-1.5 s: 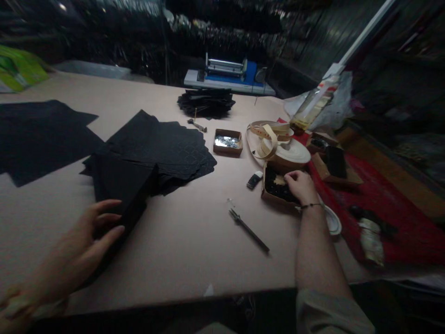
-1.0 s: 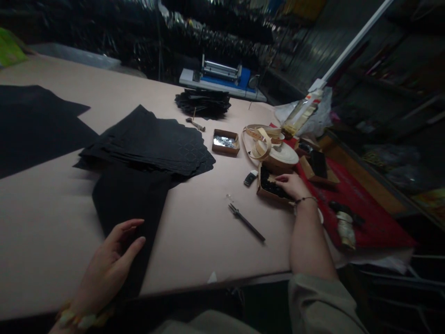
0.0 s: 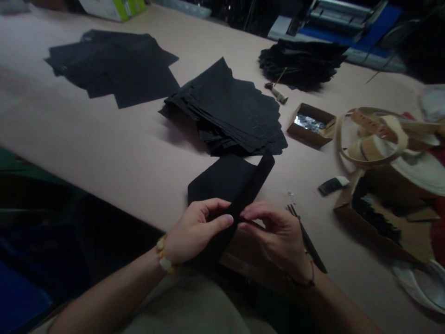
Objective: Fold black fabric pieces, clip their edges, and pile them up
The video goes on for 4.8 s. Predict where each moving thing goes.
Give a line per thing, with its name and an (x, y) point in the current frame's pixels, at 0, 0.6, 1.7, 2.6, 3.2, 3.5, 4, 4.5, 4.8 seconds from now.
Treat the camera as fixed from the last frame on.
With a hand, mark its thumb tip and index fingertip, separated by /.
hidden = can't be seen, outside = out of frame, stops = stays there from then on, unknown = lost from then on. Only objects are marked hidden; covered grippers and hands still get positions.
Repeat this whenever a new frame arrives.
black fabric piece: (224, 193) (231, 192) (234, 190) (229, 197) (230, 199) (236, 201) (239, 204) stops
small black clip: (240, 219) (244, 218) (243, 222) (245, 237) hidden hidden hidden hidden hidden
left hand: (237, 215)/(241, 210) (237, 215)/(240, 214) (238, 224)/(243, 220) (233, 248)/(239, 239) (232, 248)/(228, 240) (234, 257)/(222, 249) (234, 253)/(230, 245) (234, 254)/(237, 247) (237, 251)/(238, 247)
right hand: (241, 226)/(246, 219) (245, 221)/(250, 215) (245, 218)/(257, 188) (259, 245)/(249, 248) (244, 244)/(246, 250) (244, 249)/(246, 257) (247, 254)/(250, 258) (251, 257)/(256, 255) (256, 253)/(253, 255)

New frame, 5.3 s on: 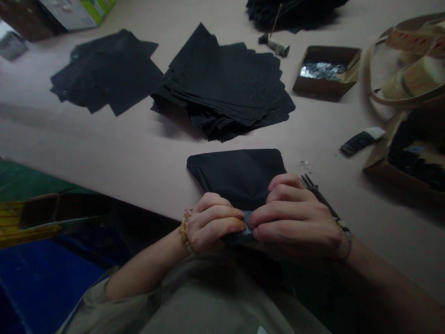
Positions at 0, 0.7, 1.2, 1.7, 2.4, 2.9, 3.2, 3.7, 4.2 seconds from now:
small black clip: hidden hidden (248, 223) (244, 222) (244, 227) (248, 234) (250, 222) (248, 225) hidden
left hand: (236, 237)/(240, 226) (240, 229)/(244, 225) (239, 224)/(241, 214) (234, 221)/(233, 221) (238, 232)/(229, 230) (249, 238)/(230, 238) (240, 220)/(237, 217) (241, 228)/(235, 225) (231, 222)/(234, 215)
right hand: (254, 237)/(260, 238) (263, 228)/(261, 231) (261, 229)/(260, 233) (262, 229)/(256, 229) (249, 234)/(255, 236) (261, 246)/(263, 246) (256, 235)/(260, 233) (252, 237)/(258, 239) (252, 240)/(256, 234)

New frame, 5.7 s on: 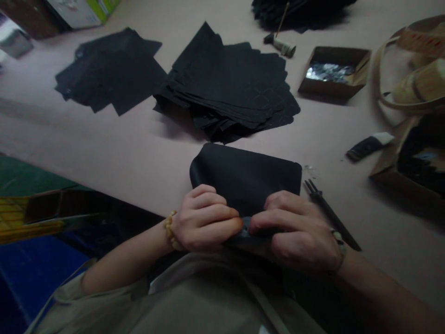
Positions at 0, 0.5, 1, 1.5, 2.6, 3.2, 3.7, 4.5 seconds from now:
black fabric piece: (247, 186) (242, 188) (246, 192) (232, 172) (233, 181) (238, 180) (239, 178) (242, 173)
dark metal pronged tool: (332, 215) (332, 215) (332, 215) (332, 215) (235, 242) (234, 232) (235, 233) (245, 242)
small black clip: hidden (246, 229) (246, 230) (240, 202) hidden hidden hidden hidden
left hand: (237, 239)/(239, 223) (231, 237)/(238, 227) (232, 241)/(237, 234) (230, 211)/(238, 209) (228, 210)/(233, 211) (226, 206)/(233, 208) (227, 206)/(231, 207) (237, 206)/(237, 205)
right hand: (264, 241)/(275, 251) (267, 241)/(267, 245) (260, 244)/(258, 242) (255, 217)/(249, 217) (241, 241)/(237, 233) (238, 237)/(238, 242) (238, 238)/(237, 240) (243, 240)/(239, 239)

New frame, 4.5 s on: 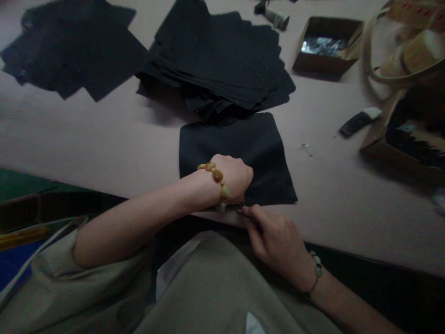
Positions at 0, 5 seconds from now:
black fabric piece: (242, 156) (23, 80)
black fabric piece: (216, 48) outside
dark metal pronged tool: (253, 220) (349, 147)
left hand: (239, 188)/(239, 187) outside
right hand: (248, 219)/(244, 219) (286, 142)/(281, 140)

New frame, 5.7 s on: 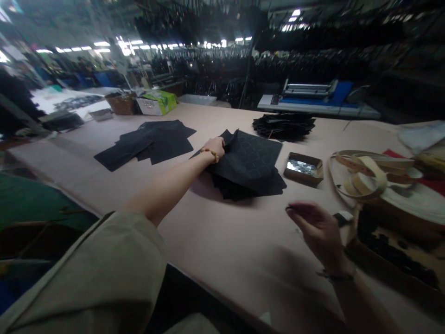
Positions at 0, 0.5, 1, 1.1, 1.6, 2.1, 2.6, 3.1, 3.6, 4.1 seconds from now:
black fabric piece: (247, 160) (259, 234) (298, 242) (267, 252) (269, 257) (271, 255) (273, 253) (270, 256) (266, 257) (262, 256)
small black clip: (288, 209) (281, 240) (275, 258) (274, 261) (255, 253) (256, 250) (258, 248) (260, 257) (263, 269) (261, 276)
left hand: (224, 146)/(228, 145) (255, 234)/(267, 230) (252, 246)/(248, 243) (244, 233)/(240, 231) (249, 245)/(253, 250) (250, 247)/(255, 250) (252, 248)/(258, 249) (256, 263)/(258, 257) (253, 278)/(259, 271) (253, 282)/(258, 278)
right hand: (288, 212)/(291, 207) (284, 245)/(282, 240) (287, 273)/(286, 277) (279, 266)/(278, 266) (256, 257)/(257, 252) (256, 255)/(258, 252) (257, 251)/(260, 248) (263, 255)/(260, 244) (275, 275)/(266, 280) (270, 288)/(266, 291)

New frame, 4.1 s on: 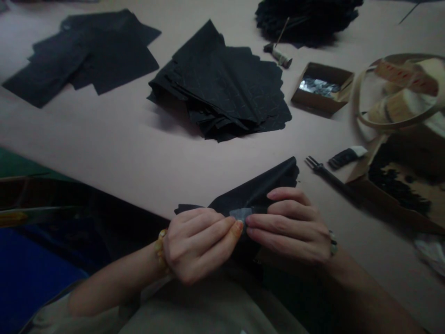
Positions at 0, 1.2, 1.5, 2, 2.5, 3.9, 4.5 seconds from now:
black fabric piece: (250, 204) (245, 209) (249, 206) (255, 207) (254, 206) (259, 207) (257, 203)
left hand: (234, 234)/(242, 229) (228, 242)/(220, 237) (229, 233)/(225, 228) (233, 236)/(236, 227) (225, 233)/(230, 224) (236, 234)/(241, 223) (232, 230)/(232, 221)
right hand: (256, 237)/(250, 240) (250, 239)/(244, 240) (257, 237)/(249, 238) (266, 236)/(251, 234) (262, 236)/(251, 235) (263, 234)/(255, 237) (260, 230)/(255, 233)

